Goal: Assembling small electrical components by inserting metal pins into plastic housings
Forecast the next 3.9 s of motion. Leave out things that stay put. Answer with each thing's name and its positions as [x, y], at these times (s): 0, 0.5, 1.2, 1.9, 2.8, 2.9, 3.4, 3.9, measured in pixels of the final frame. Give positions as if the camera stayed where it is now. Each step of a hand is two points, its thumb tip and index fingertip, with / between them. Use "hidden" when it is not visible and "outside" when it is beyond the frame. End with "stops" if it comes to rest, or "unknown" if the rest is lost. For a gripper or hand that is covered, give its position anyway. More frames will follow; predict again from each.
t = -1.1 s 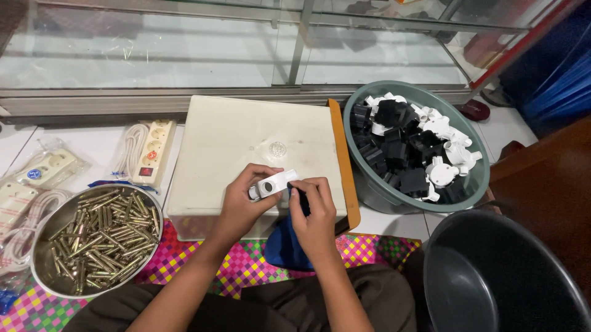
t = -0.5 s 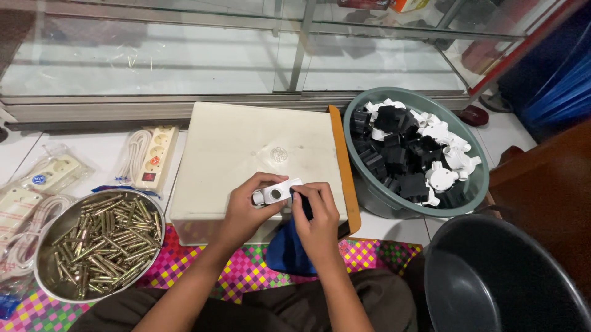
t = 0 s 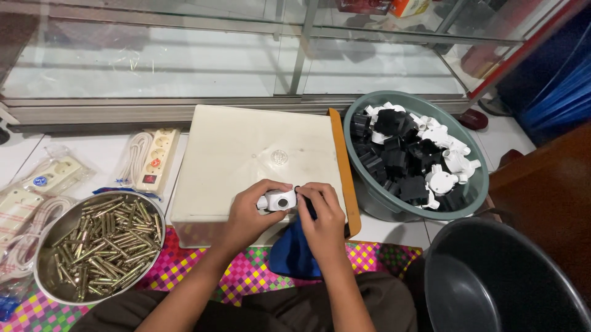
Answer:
right hand: [300, 195]/[297, 192] [298, 199]/[295, 197] [302, 197]/[297, 195] [301, 198]/[298, 195] [296, 198]/[292, 197] [297, 198]/[293, 197] [301, 196]/[298, 194] [284, 201]/[282, 198]

